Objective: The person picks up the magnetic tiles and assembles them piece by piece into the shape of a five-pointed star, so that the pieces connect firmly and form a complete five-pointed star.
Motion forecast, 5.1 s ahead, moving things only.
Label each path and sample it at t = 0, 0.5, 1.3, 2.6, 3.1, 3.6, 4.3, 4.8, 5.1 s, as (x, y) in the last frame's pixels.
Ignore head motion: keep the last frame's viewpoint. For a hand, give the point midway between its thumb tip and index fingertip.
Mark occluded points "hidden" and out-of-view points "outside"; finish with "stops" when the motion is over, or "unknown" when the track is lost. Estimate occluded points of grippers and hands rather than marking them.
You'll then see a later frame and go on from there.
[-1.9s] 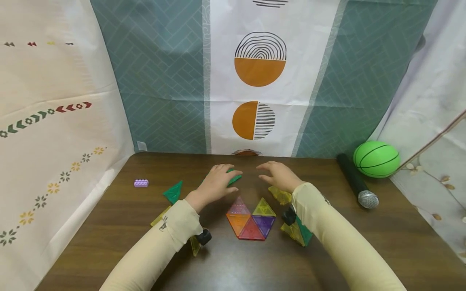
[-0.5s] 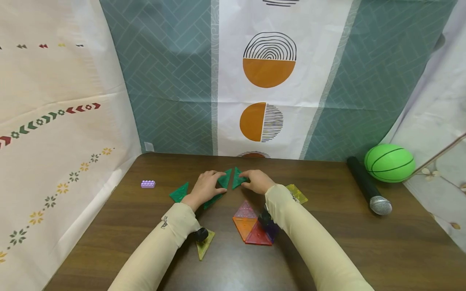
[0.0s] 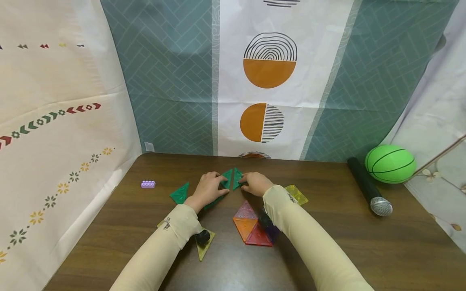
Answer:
green triangular magnetic tile: (228, 178) (228, 179) (231, 183) (231, 188) stops
green triangular magnetic tile: (238, 178) (238, 179) (240, 184) (241, 188) stops
left hand: (226, 186) (227, 188) (231, 193) (228, 188) (211, 191) (195, 197) (184, 200) stops
right hand: (238, 185) (239, 187) (241, 192) (235, 187) (225, 189) (213, 192) (206, 199) (206, 203) (206, 204)

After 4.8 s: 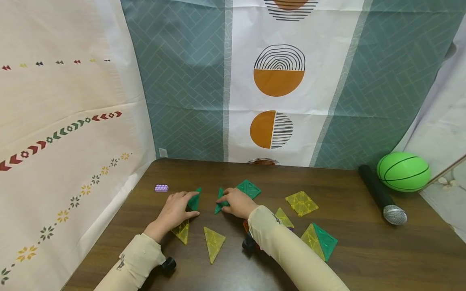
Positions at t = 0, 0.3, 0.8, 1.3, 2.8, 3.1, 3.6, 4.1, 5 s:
green triangular magnetic tile: (221, 200) (221, 201) (221, 201) (221, 201) (225, 208) stops
green triangular magnetic tile: (194, 200) (196, 202) (200, 204) (204, 206) (214, 210) stops
left hand: (196, 203) (197, 205) (201, 207) (205, 209) (215, 214) (216, 215) (215, 213) (208, 212) (191, 228)
right hand: (217, 207) (217, 207) (218, 208) (220, 209) (225, 216) (225, 217) (224, 216) (220, 220) (211, 239)

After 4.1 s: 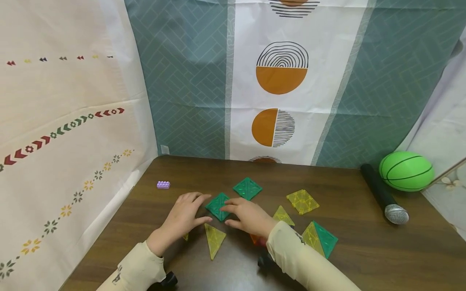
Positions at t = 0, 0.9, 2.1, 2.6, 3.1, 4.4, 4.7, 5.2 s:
yellow triangular magnetic tile: (186, 236) (186, 226) (191, 227) (197, 231) (203, 235) (216, 243) (216, 246) (218, 250)
yellow triangular magnetic tile: (214, 239) (213, 238) (217, 238) (220, 239) stops
left hand: (209, 209) (192, 225) (195, 233) (201, 239) (206, 243) (217, 251) stops
right hand: (220, 217) (212, 235) (213, 247) (217, 246) (219, 245) (220, 247) (220, 249) (220, 251)

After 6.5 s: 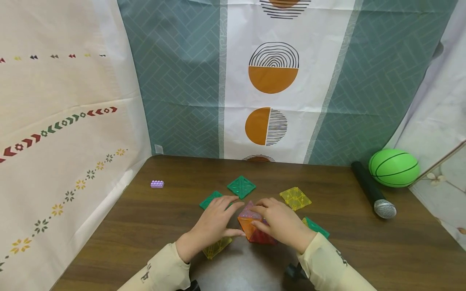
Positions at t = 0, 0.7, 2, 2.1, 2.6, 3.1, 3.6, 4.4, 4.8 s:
left hand: (243, 221) (253, 231) (250, 231) (250, 231) (251, 228) (252, 227) (251, 223) (240, 214) (240, 213)
right hand: (250, 217) (269, 220) (268, 223) (267, 223) (270, 220) (271, 214) stops

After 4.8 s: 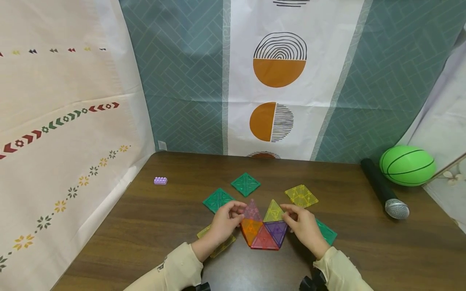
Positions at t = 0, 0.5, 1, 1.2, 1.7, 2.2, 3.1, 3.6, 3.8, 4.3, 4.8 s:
left hand: (243, 212) (241, 207) (239, 205) (240, 204) (240, 204) (240, 204) (242, 208) (248, 212) (249, 213) (257, 220) (257, 223)
right hand: (279, 212) (280, 208) (281, 206) (281, 206) (281, 208) (281, 207) (279, 208) (275, 211) (274, 212) (274, 212) (271, 215)

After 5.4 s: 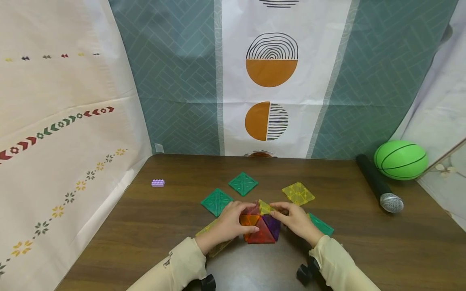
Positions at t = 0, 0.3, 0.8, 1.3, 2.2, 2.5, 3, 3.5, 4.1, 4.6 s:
left hand: (255, 217) (256, 214) (255, 210) (255, 209) (242, 193) (239, 187) (239, 185) (241, 186) (243, 183) (243, 180)
right hand: (268, 210) (268, 206) (269, 203) (269, 203) (267, 192) (263, 183) (256, 175) (251, 180) (250, 178) (252, 172)

